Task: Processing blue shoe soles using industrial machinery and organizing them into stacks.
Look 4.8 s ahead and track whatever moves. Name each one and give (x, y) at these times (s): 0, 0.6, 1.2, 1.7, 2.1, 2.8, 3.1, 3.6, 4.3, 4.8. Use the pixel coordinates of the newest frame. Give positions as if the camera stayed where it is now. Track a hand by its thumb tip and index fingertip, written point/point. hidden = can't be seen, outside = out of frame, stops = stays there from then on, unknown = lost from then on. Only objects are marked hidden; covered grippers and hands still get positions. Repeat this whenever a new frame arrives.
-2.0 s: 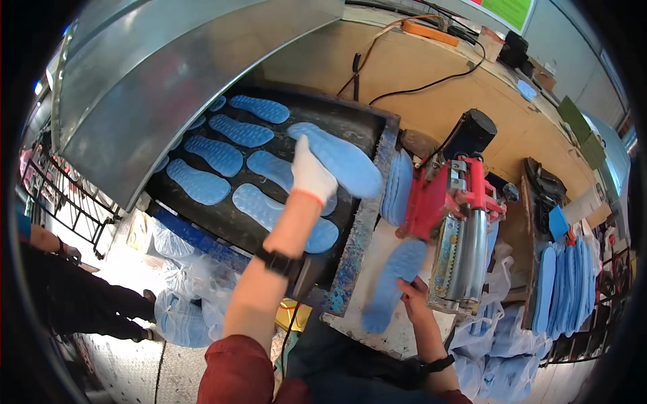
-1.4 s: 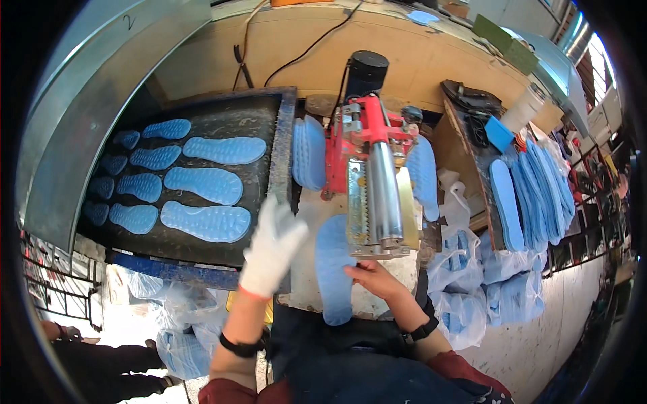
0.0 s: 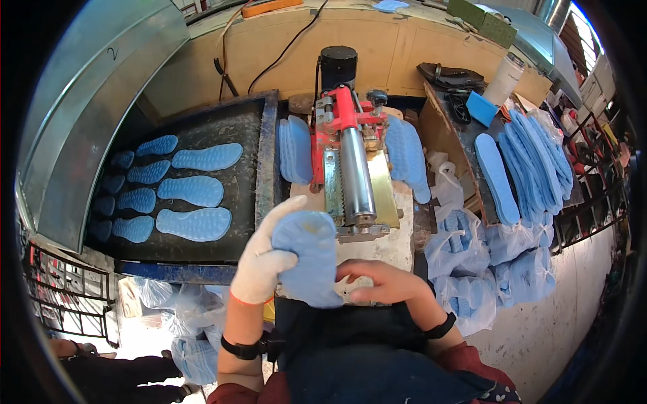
blue shoe sole: (306, 258) (395, 169) (385, 177) (330, 200) (303, 249) (213, 130) (201, 133) (201, 133) (201, 133) hidden
left hand: (291, 262)/(301, 198) (272, 232)/(265, 195) (314, 154)/(305, 124) (290, 186)/(305, 175) (255, 212)/(289, 212) (193, 115)/(200, 121) (205, 148)/(208, 143) (245, 226)/(232, 209) (244, 225)/(233, 207) (258, 225)/(248, 214)
right hand: (348, 290)/(334, 275) (422, 189)/(406, 162) (415, 211)/(423, 188) (376, 229)/(380, 216) (381, 240)/(386, 225) (394, 248)/(400, 234) (390, 243)/(393, 229) (368, 235)/(370, 221) (427, 290)/(429, 281) (442, 326)/(443, 323)

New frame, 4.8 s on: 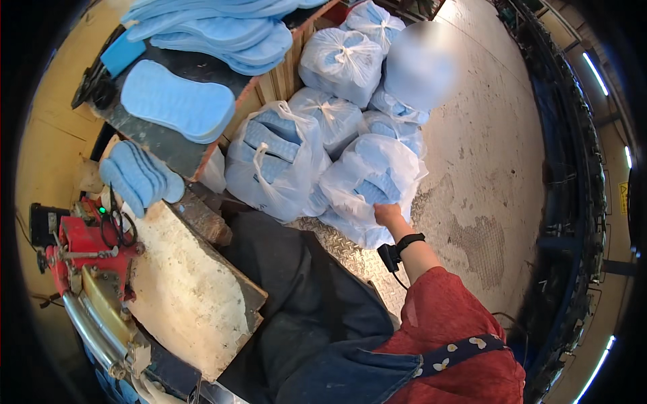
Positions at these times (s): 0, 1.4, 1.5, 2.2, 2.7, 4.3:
white plastic bag of soles: (372, 187) (365, 187) (387, 187) (371, 190) (373, 191) (374, 179)
right hand: (381, 211)/(380, 206) (408, 159)/(402, 159) (431, 151)/(428, 152) (394, 170)/(399, 163) (393, 160)/(398, 153) (408, 184)/(427, 173)

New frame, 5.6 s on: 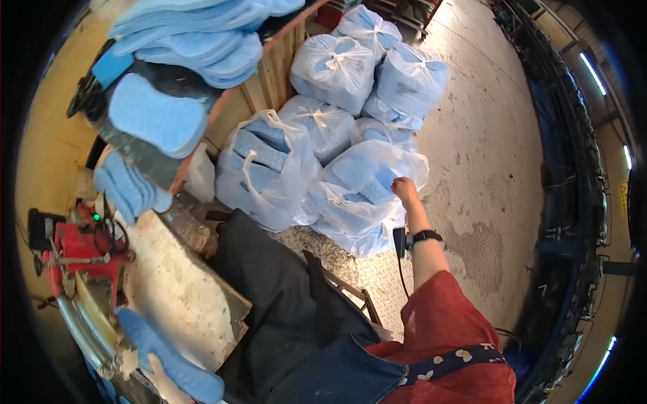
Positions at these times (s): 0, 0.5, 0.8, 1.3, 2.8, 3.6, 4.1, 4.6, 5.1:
white plastic bag of soles: (366, 194) (374, 200) (360, 198) (354, 209) hidden hidden hidden hidden hidden
stack of blue soles: (170, 356) (172, 349) (175, 347) (185, 351) outside hidden hidden hidden hidden
stack of blue soles: hidden hidden (370, 194) (401, 186) (158, 403) hidden hidden hidden hidden
left hand: (153, 355)/(145, 355) (171, 345)/(139, 355) (173, 345)/(145, 367) (165, 335)/(149, 341) outside outside outside outside unknown
right hand: (392, 182)/(390, 182) (388, 193)/(375, 190) (374, 187)/(377, 173) (408, 198)/(423, 169) outside unknown

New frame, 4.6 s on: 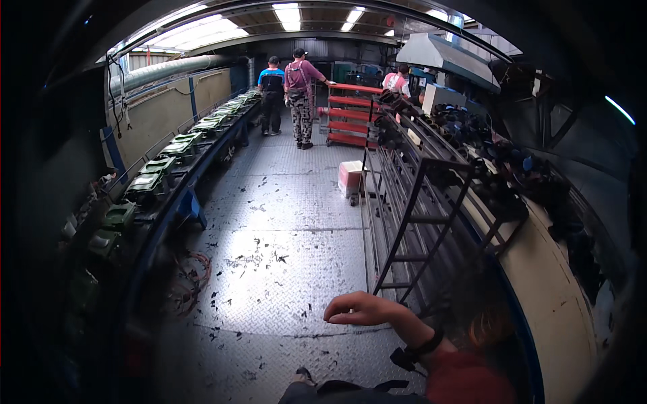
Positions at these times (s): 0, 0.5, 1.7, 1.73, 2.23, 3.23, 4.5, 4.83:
pale blue shoe sole: hidden hidden (448, 89) (448, 89) (448, 89) (407, 102) (399, 99) (396, 91)
small bunch of blue soles: hidden hidden hidden hidden (433, 84) (433, 84) (404, 94) (402, 87)
left hand: outside (230, 216)/(227, 217) (285, 140)/(282, 141) (287, 140)/(284, 141) (341, 112)/(341, 113) (398, 89)/(404, 92) stops
right hand: (333, 324)/(326, 320) (327, 197)/(329, 197) (342, 112)/(345, 112) (346, 110)/(348, 110) (400, 93)/(405, 90) (400, 90)/(399, 86) (399, 97)/(397, 95) (428, 95)/(431, 93)

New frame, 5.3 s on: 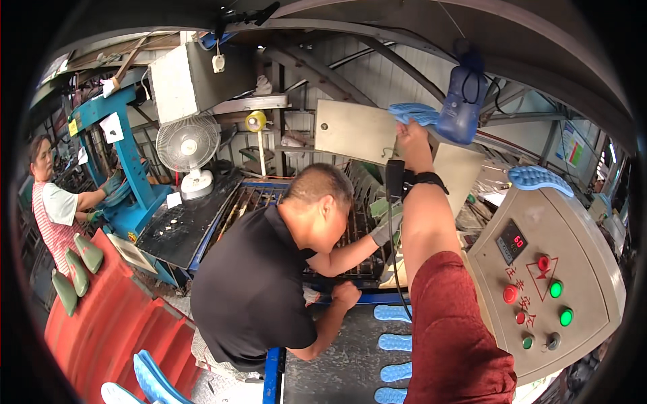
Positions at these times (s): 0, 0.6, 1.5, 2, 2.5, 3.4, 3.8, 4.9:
small bunch of blue soles: (157, 382) outside hidden hidden hidden hidden hidden hidden
blue shoe sole: (414, 112) (382, 78) hidden hidden hidden hidden hidden hidden
left hand: (177, 386)/(183, 344) outside/(188, 360) unknown
right hand: (403, 116)/(403, 119) (390, 84)/(387, 78) unknown

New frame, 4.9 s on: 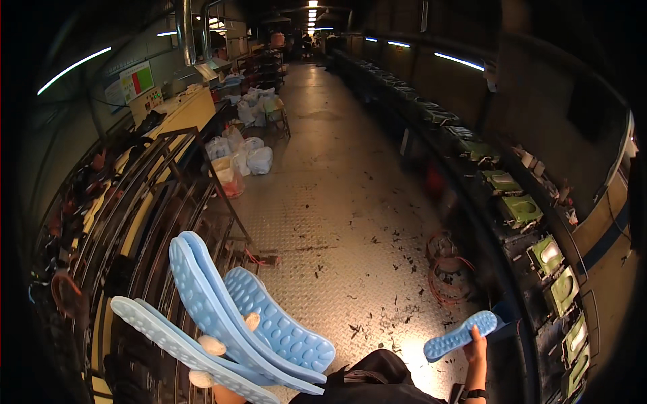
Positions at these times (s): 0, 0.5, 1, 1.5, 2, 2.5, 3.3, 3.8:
pale blue shoe sole: hidden hidden hidden (251, 82) (236, 84) (228, 88) (224, 93) (232, 80)
small bunch of blue soles: hidden hidden hidden (255, 84) (240, 85) (233, 87) (225, 93) (226, 86)
blue shoe sole: hidden hidden hidden (262, 85) (250, 85) (240, 85) (230, 89) hidden
blue shoe sole: (460, 335) (371, 157) (329, 106) (289, 87) (263, 87) (243, 93) (230, 93) (230, 93)
right hand: (474, 326)/(472, 323) (380, 172)/(381, 171) (337, 112)/(336, 114) (292, 91)/(291, 93) (264, 88)/(263, 91) (242, 93)/(243, 96) (231, 89)/(230, 96) (233, 82)/(228, 87)

